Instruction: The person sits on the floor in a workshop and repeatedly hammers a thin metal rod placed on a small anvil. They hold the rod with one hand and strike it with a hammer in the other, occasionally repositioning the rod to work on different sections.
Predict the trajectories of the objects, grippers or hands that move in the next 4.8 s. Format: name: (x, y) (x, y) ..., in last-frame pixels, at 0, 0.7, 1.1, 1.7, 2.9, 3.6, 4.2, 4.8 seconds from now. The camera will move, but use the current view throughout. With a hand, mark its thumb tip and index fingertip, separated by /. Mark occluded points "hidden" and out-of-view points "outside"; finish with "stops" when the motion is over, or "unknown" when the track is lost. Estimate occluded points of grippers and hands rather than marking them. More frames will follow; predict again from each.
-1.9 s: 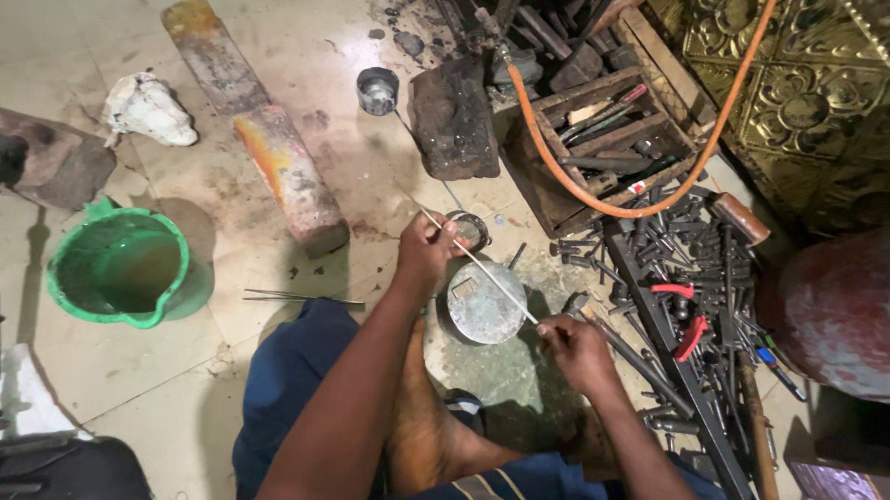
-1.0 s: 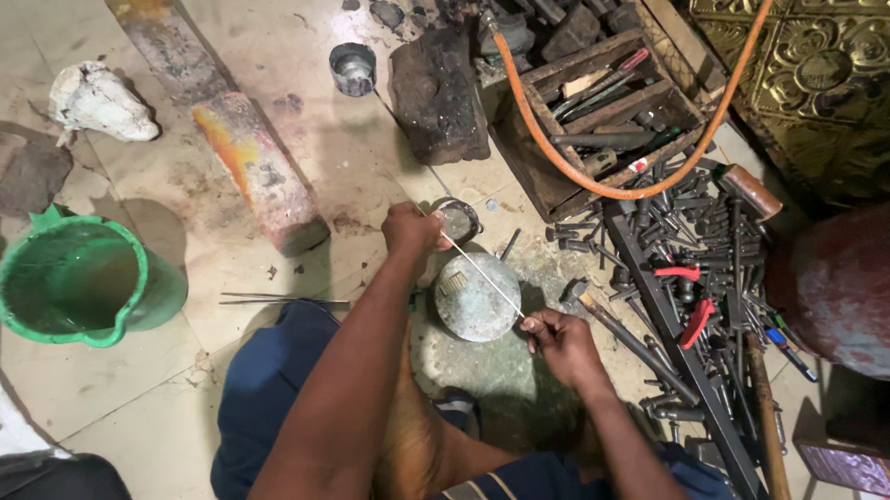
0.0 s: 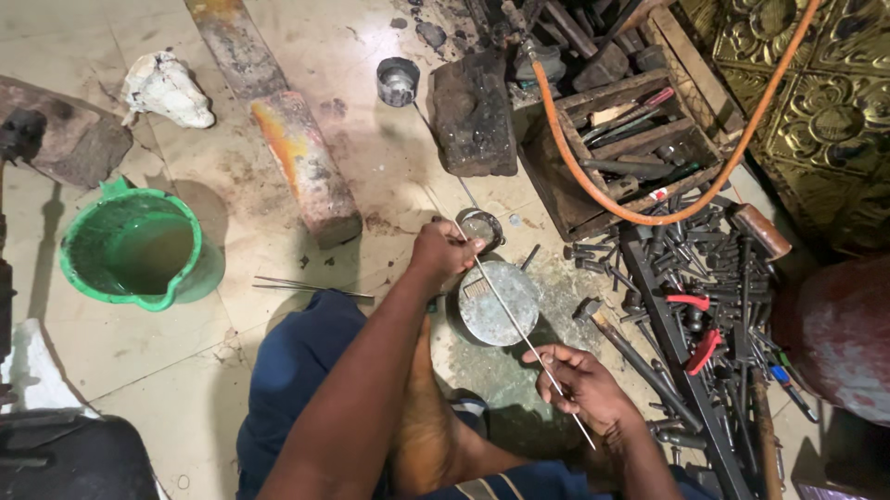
thin metal rod: (510, 318) (518, 332) (523, 345) (519, 356) (497, 360) (498, 356) (493, 359) (488, 352)
hammer with wooden handle: (636, 360) (636, 360) (636, 360) (636, 360) (631, 351) (561, 325) (610, 332) (576, 326)
right hand: (546, 359)/(527, 360) (547, 374)/(534, 376) (541, 375)/(528, 375) (534, 382)/(521, 379) (618, 358)/(628, 336) (559, 364)/(574, 325) (574, 368)/(589, 337) (574, 369)/(585, 342)

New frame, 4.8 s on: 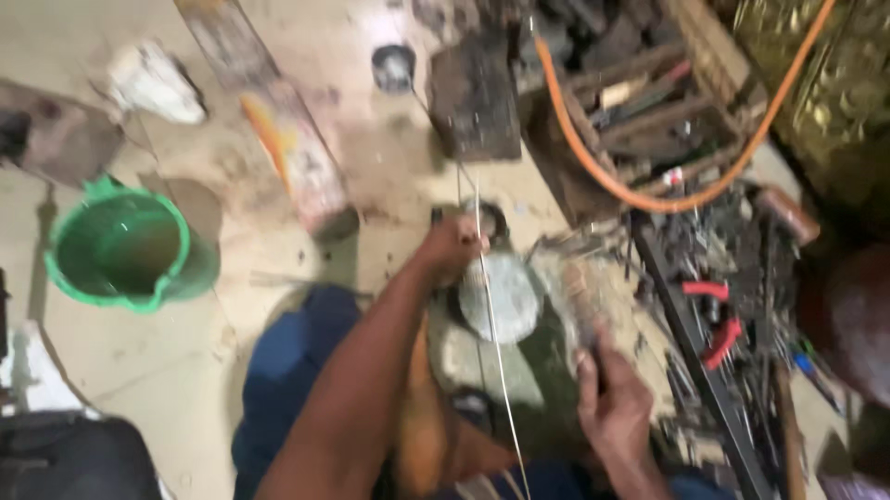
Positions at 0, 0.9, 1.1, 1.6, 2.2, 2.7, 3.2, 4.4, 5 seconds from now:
thin metal rod: (496, 344) (490, 333) (490, 329) (501, 333) (508, 330) (502, 331) (496, 335) stops
hammer with wooden handle: (584, 319) (550, 320) (529, 319) (537, 318) (549, 305) (539, 306) (620, 329) (557, 317) (529, 323)
right hand: (584, 362)/(595, 335) (549, 362)/(556, 327) (543, 361)/(547, 327) (513, 378)/(535, 378) (522, 368)/(543, 367) (539, 352)/(549, 336) (580, 357)/(584, 332) (554, 354)/(560, 330) (505, 377)/(522, 369)

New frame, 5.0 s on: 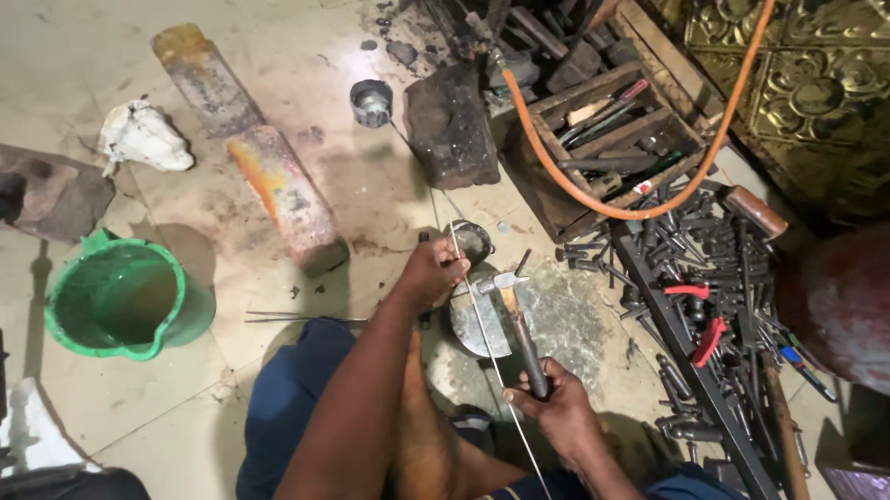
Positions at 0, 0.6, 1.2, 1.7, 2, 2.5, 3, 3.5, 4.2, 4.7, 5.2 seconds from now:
hammer with wooden handle: (523, 337) (539, 319) (529, 323) (531, 318) (521, 329) (562, 351) (552, 335) (521, 329) (543, 335) stops
right hand: (505, 393)/(521, 384) (518, 382)/(534, 371) (514, 379)/(526, 366) (550, 359)/(555, 326) (546, 373)/(549, 338) (552, 374)/(557, 352) (553, 375)/(562, 347) (538, 364)/(541, 342) (554, 357)/(552, 348) (510, 389)/(513, 363) (514, 380)/(513, 361)

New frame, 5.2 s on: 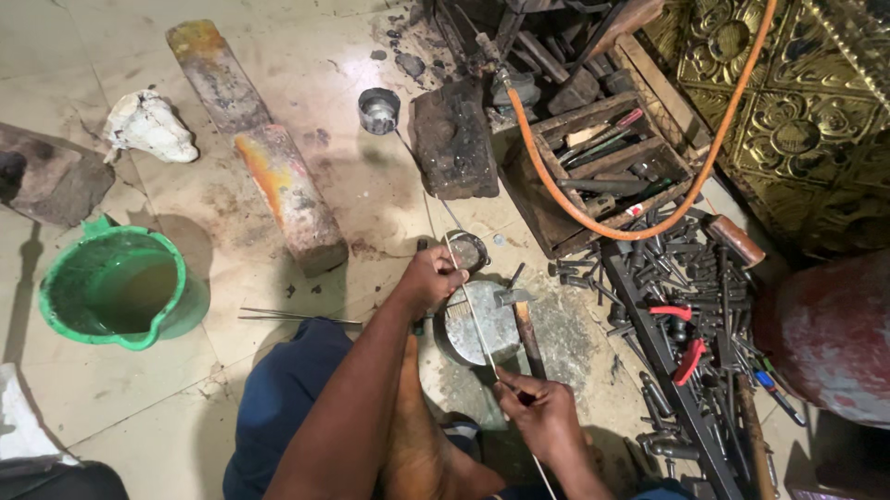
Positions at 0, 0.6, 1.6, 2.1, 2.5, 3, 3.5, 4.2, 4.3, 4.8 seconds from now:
hammer with wooden handle: (531, 347) (531, 346) (560, 340) (498, 356) (540, 357) (520, 342) (525, 337) (556, 362) stops
right hand: (500, 392)/(499, 373) (534, 366)/(554, 344) (545, 382)/(559, 347) (520, 400)/(524, 365) (535, 393)/(544, 360) (523, 386)/(529, 354) (532, 372)/(542, 342) (520, 398)/(520, 375) (503, 410)/(501, 387) (510, 398)/(506, 385)

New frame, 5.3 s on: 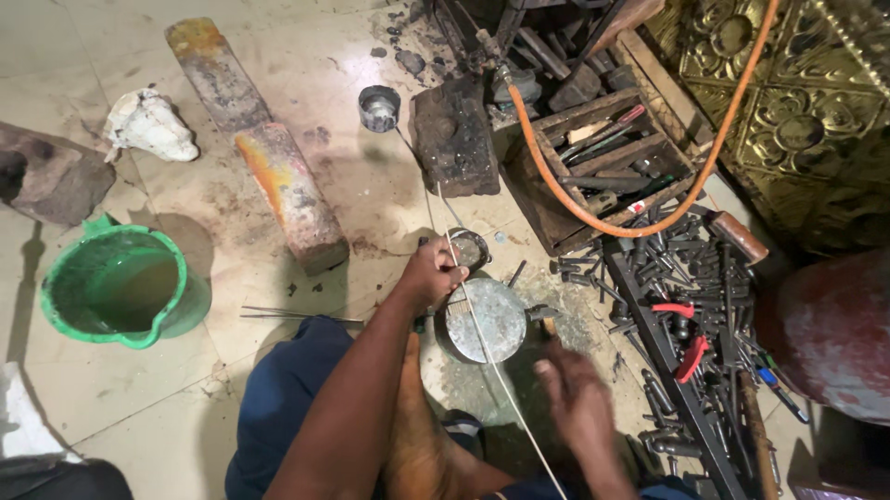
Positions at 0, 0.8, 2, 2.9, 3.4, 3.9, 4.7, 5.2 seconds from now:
hammer with wooden handle: (558, 356) (505, 335) (535, 360) (531, 345) (566, 347) (560, 363) stops
right hand: (539, 378)/(546, 362) (523, 380)/(533, 338) (536, 390)/(544, 356) (528, 379)/(531, 354) (578, 370)/(582, 346) (494, 409)/(490, 407) (504, 392)/(494, 390) (499, 394)/(491, 390)

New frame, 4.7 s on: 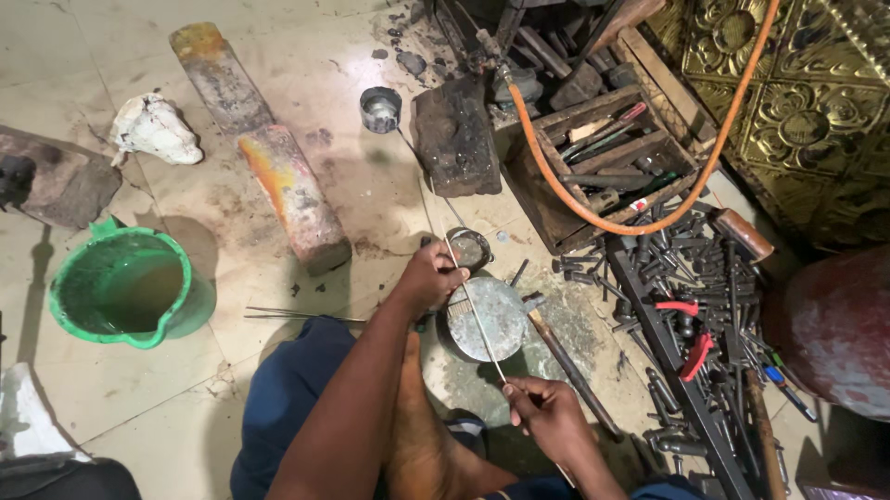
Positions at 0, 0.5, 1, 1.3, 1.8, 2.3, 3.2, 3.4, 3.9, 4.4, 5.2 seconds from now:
thin metal rod: (485, 342) (484, 343) (480, 339) (477, 341) (475, 342) (466, 334) (469, 335) (469, 337) (472, 330) (480, 333) (486, 332)
hammer with wooden handle: (566, 362) (566, 362) (562, 336) (539, 343) (611, 346) (516, 334) (503, 351) (537, 347) (562, 337) (556, 357) (556, 357)
right hand: (508, 391)/(498, 389) (503, 393)/(495, 390) (581, 354)/(581, 339) (559, 379)/(564, 344) (566, 378)/(574, 343) (545, 375)/(550, 347) (528, 384)/(531, 349) (533, 381)/(539, 346) (571, 358)/(576, 335) (515, 406)/(507, 385) (520, 395)/(515, 383)

